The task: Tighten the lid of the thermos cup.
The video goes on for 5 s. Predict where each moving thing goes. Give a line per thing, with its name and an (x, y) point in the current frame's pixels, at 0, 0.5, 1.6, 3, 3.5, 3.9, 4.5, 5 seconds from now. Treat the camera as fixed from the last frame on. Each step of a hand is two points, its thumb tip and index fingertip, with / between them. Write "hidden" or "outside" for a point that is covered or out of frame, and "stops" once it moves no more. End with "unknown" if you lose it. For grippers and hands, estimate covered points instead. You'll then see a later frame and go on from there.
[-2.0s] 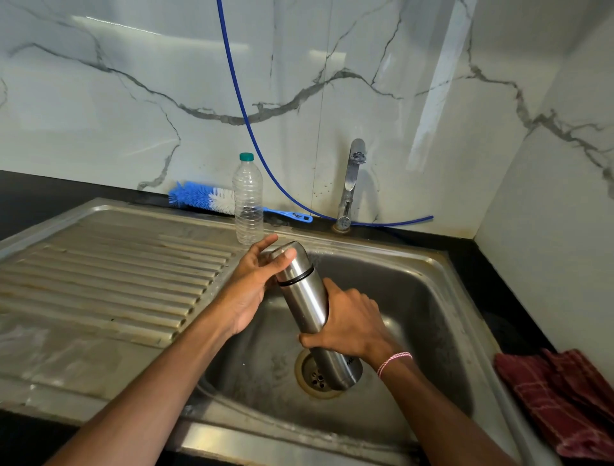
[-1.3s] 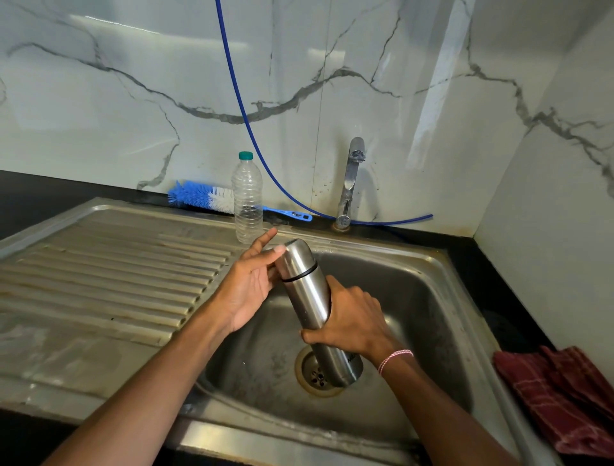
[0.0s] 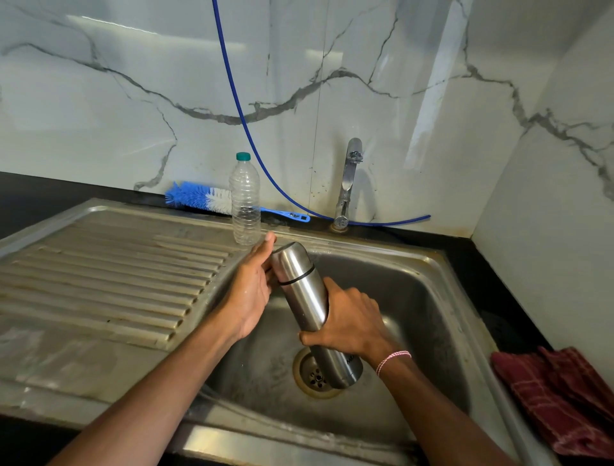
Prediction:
stainless steel thermos with lid: (315, 315) (303, 329) (310, 340) (307, 323) (303, 342) (300, 348) (318, 322) (319, 312)
left hand: (275, 238)/(283, 239) (302, 267)/(290, 250) (290, 252)/(286, 257) (297, 260)/(283, 249) (282, 251)/(274, 258) (258, 228)/(250, 254) (281, 240)/(303, 254) (326, 279)/(320, 266)
right hand: (298, 336)/(316, 293) (286, 353)/(304, 307) (296, 366)/(293, 323) (289, 346)/(305, 295) (291, 365)/(294, 323) (295, 373)/(283, 332) (292, 336)/(308, 297) (298, 323)/(308, 291)

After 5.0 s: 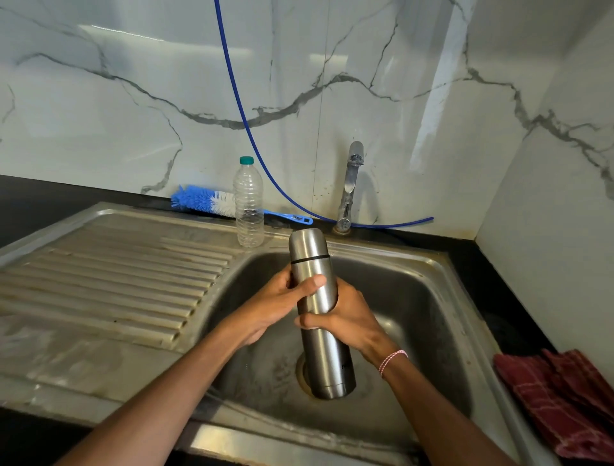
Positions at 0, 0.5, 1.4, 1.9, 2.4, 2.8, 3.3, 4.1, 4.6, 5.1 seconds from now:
stainless steel thermos with lid: (320, 313) (321, 319) (323, 322) (331, 319) (333, 318) (321, 320) (320, 315) (272, 260) (193, 175) (192, 179)
left hand: (327, 281)/(322, 268) (304, 309)/(309, 275) (301, 304)/(310, 282) (301, 287)/(313, 276) (298, 277)/(315, 280) (305, 265)/(320, 273) (278, 260)/(288, 262) (201, 271)/(198, 263) (178, 238)/(173, 217) (183, 252)/(178, 229)
right hand: (300, 324)/(310, 293) (301, 331)/(302, 290) (301, 327)/(298, 296) (324, 266)/(302, 292) (313, 283)/(314, 295) (302, 333)/(306, 287) (288, 313)/(319, 288) (245, 276)/(275, 235) (168, 184)/(208, 163) (172, 187)/(206, 171)

